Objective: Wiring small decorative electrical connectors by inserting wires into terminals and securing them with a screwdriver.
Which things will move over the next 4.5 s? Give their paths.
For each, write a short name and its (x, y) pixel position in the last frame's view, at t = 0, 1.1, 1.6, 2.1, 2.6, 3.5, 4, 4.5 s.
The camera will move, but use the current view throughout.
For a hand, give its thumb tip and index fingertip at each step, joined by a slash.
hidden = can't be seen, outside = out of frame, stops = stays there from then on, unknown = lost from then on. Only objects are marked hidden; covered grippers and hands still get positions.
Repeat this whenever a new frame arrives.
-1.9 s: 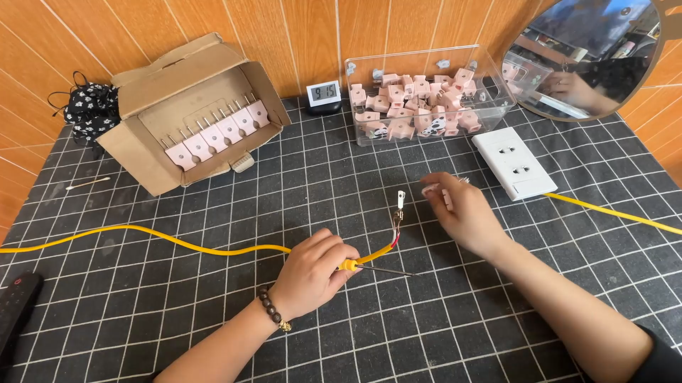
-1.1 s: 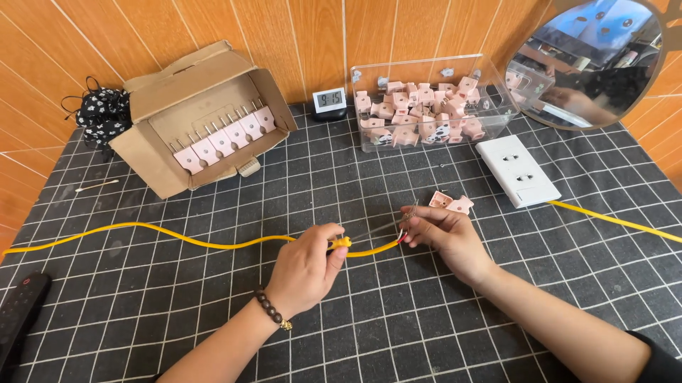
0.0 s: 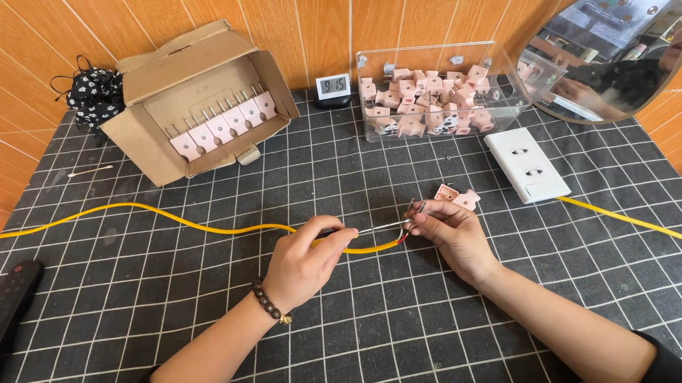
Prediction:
yellow-handled screwdriver: (352, 233) (356, 230) (352, 233) (349, 236) (362, 270) (359, 250) (350, 232) (356, 234)
brass plug prong: (409, 216) (411, 219) (410, 222) (407, 222) (408, 221) (384, 206) stops
brass plug prong: (420, 207) (420, 211) (416, 212) (415, 212) (418, 210) (413, 219) stops
left hand: (342, 241)/(353, 234) (341, 239)/(356, 231) (347, 236)/(355, 225) (344, 231)/(348, 229) (353, 267)/(359, 256) (363, 257)/(363, 227) (345, 237)/(356, 224) (345, 238)/(359, 232)

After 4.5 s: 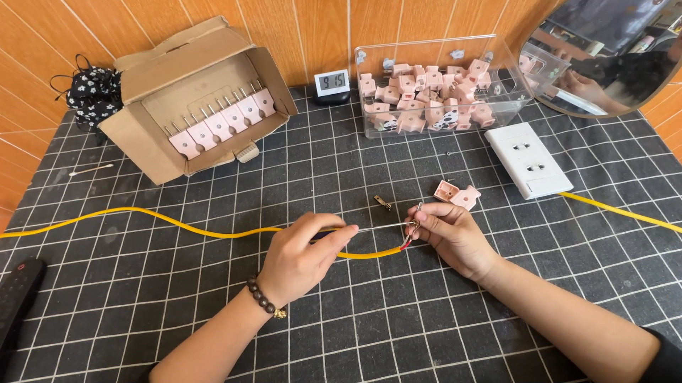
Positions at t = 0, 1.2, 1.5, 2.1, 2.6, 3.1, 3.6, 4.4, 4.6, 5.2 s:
yellow-handled screwdriver: (354, 231) (347, 235) (351, 235) (348, 277) (331, 244) (356, 308) (345, 278) (333, 283) (338, 293) (350, 304)
yellow cable with stripped end: (200, 232) (199, 228) (198, 230) (198, 229) (190, 225) (175, 194) stops
brass plug prong: (415, 217) (411, 219) (413, 218) (411, 222) (405, 225) (386, 281) (375, 251) (378, 251) (385, 262) (387, 275)
pink plug base shell: (445, 191) (445, 191) (445, 191) (445, 191) (445, 191) (445, 191) (444, 194) (415, 233) (399, 257) (392, 276)
left hand: (343, 234)/(357, 229) (340, 227)/(347, 227) (343, 231)/(351, 229) (357, 259)/(358, 250) (332, 226)/(333, 211) (376, 276)/(385, 267) (362, 256)/(370, 244) (364, 255)/(373, 245) (368, 266)/(378, 257) (373, 275)/(383, 269)
right hand: (419, 213)/(409, 210) (411, 217)/(407, 214) (413, 213)/(408, 209) (416, 212)/(411, 211) (409, 220)/(405, 218) (388, 279)/(376, 273) (469, 212)/(447, 196) (409, 240)/(397, 248) (392, 271)/(394, 280) (381, 289)/(393, 302)

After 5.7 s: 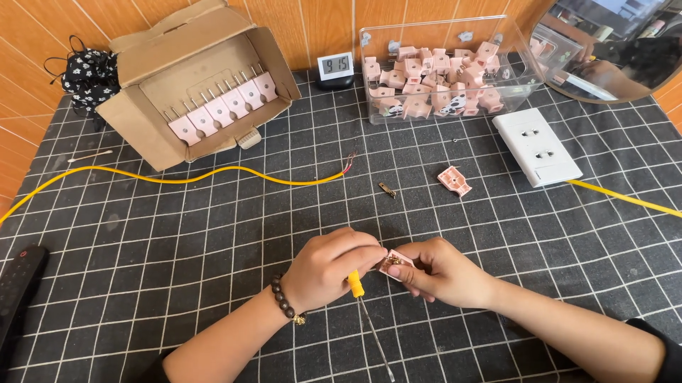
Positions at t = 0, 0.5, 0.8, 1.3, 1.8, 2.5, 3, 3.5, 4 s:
yellow-handled screwdriver: (357, 288) (359, 218) (366, 230) (366, 233) (368, 234) (360, 228) (359, 227) (360, 228) (366, 226)
brass plug prong: (391, 261) (423, 199) (423, 198) (419, 200) stops
pink plug base shell: (396, 264) (428, 207) (429, 204) (427, 208) stops
left hand: (375, 258)/(386, 254) (358, 229)/(357, 208) (360, 237)/(364, 226) (361, 239)/(363, 233) (367, 242)/(362, 235) (350, 230)/(353, 226) (352, 225)/(356, 223) (353, 226)/(355, 226) (357, 238)/(366, 237)
right hand: (385, 270)/(403, 288) (420, 205)/(421, 224) (422, 205)/(422, 222) (419, 208)/(419, 221) (414, 219)/(418, 229) (415, 216)/(422, 231) (415, 216)/(415, 222) (414, 218)/(412, 222) (414, 214)/(407, 215)

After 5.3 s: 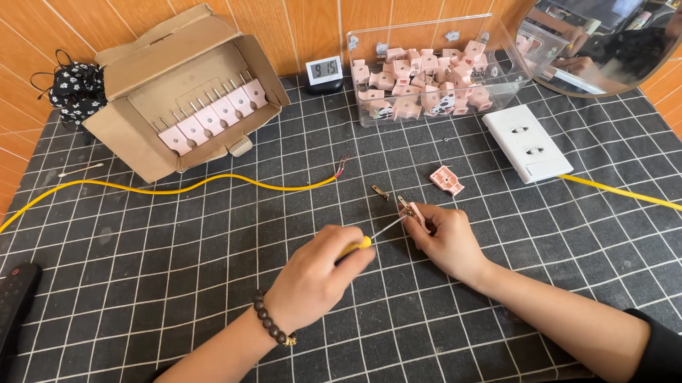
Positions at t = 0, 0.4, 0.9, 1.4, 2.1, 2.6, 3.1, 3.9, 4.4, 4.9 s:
yellow-handled screwdriver: (363, 243) (359, 240) (362, 237) (345, 216) (326, 230) (340, 276) (346, 290) (351, 227) (354, 234) (366, 227)
brass plug prong: (380, 193) (380, 193) (380, 193) (380, 193) (378, 224) (377, 251) (380, 258) (409, 194) (405, 197) (404, 198)
brass plug prong: (405, 205) (406, 206) (406, 205) (425, 177) (401, 222) (385, 237) (381, 250) (420, 189) (414, 194) (412, 195)
pink plug base shell: (413, 214) (414, 214) (414, 213) (423, 200) (405, 239) (393, 252) (392, 263) (419, 203) (416, 207) (416, 208)
left hand: (368, 259)/(364, 248) (362, 254)/(355, 219) (353, 246)/(366, 238) (339, 217)/(343, 203) (349, 228)/(357, 219) (363, 246)/(374, 242) (367, 260)/(378, 253) (346, 232)/(353, 219) (348, 237)/(354, 229) (363, 244)/(364, 227)
right hand: (407, 218)/(416, 233) (408, 219)/(401, 216) (407, 218)/(409, 229) (424, 184)/(403, 196) (401, 230)/(379, 250) (387, 248)/(386, 271) (382, 262)/(393, 284) (414, 199)/(405, 215) (411, 208)/(409, 228) (410, 213)/(412, 230)

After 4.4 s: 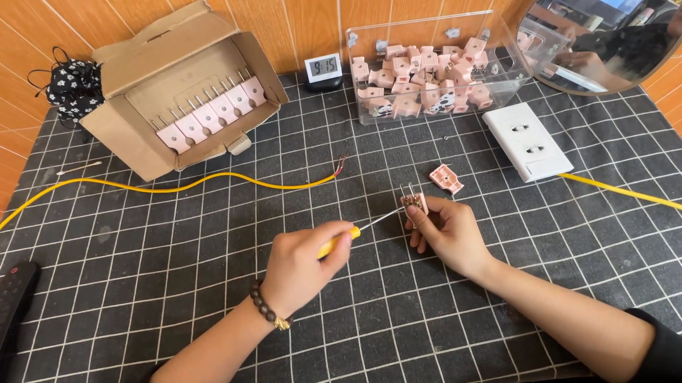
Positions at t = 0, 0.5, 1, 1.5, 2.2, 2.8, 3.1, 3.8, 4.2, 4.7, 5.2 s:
yellow-handled screwdriver: (353, 233) (366, 227) (357, 234) (366, 230) (348, 214) (334, 214) stops
pink plug base shell: (415, 205) (414, 207) (413, 208) (412, 208) (445, 171) (414, 210) (411, 220) (410, 221) (403, 231) (403, 225) (390, 243)
pink plug cover shell: (445, 178) (445, 178) (445, 178) (445, 178) (425, 201) (406, 223) (400, 244) (374, 254) (376, 250) (371, 239) (381, 247)
left hand: (346, 236)/(353, 229) (362, 243)/(363, 227) (356, 244)/(351, 226) (357, 245)/(362, 232) (336, 226)/(353, 218) (358, 245)/(369, 232) (380, 271)/(390, 246) (357, 251)/(374, 243) (359, 252)/(375, 246) (372, 258)/(374, 236) (382, 266)/(385, 246)
right hand: (410, 206)/(408, 227) (409, 212)/(411, 229) (408, 212)/(412, 230) (407, 213)/(413, 232) (442, 177)/(445, 179) (410, 221)/(411, 230) (394, 226)/(395, 241) (405, 214)/(386, 225) (401, 226)/(381, 235) (397, 224)/(383, 230) (396, 239)/(368, 231)

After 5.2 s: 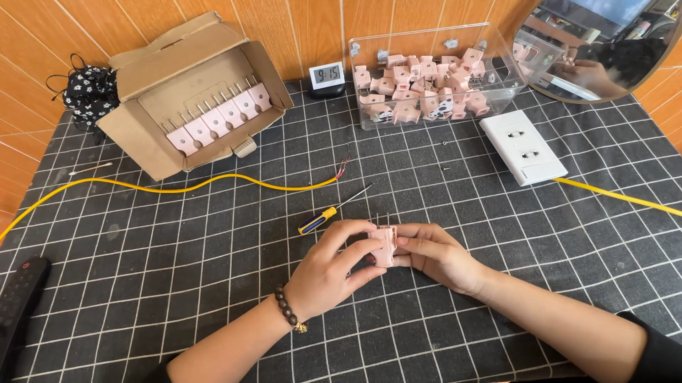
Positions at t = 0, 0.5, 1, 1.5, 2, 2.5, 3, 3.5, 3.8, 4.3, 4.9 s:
pink plug base shell: (390, 243) (396, 236) (426, 186) (439, 146) (379, 250) (417, 198) (409, 201) (401, 206) (390, 211) (383, 223) (380, 225)
pink plug cover shell: (380, 246) (390, 236) (424, 184) (436, 144) (377, 248) (418, 194) (408, 199) (401, 203) (389, 209) (381, 221) (378, 224)
left hand: (381, 264)/(385, 244) (386, 269)/(390, 242) (363, 248)/(356, 221) (363, 250)/(356, 222) (355, 242)/(345, 215) (382, 254)/(389, 242) (367, 247)/(381, 233) (361, 240)/(363, 249) (381, 233)/(381, 227) (378, 229)/(376, 227) (378, 232)/(368, 192)
right hand: (395, 238)/(368, 232) (390, 256)/(376, 234) (421, 197)/(429, 166) (437, 156)/(445, 127) (377, 257)/(369, 243) (414, 198)/(403, 199) (405, 206)/(394, 199) (396, 217)/(391, 206) (388, 229)/(384, 207) (381, 242)/(374, 226) (375, 243)/(370, 227)

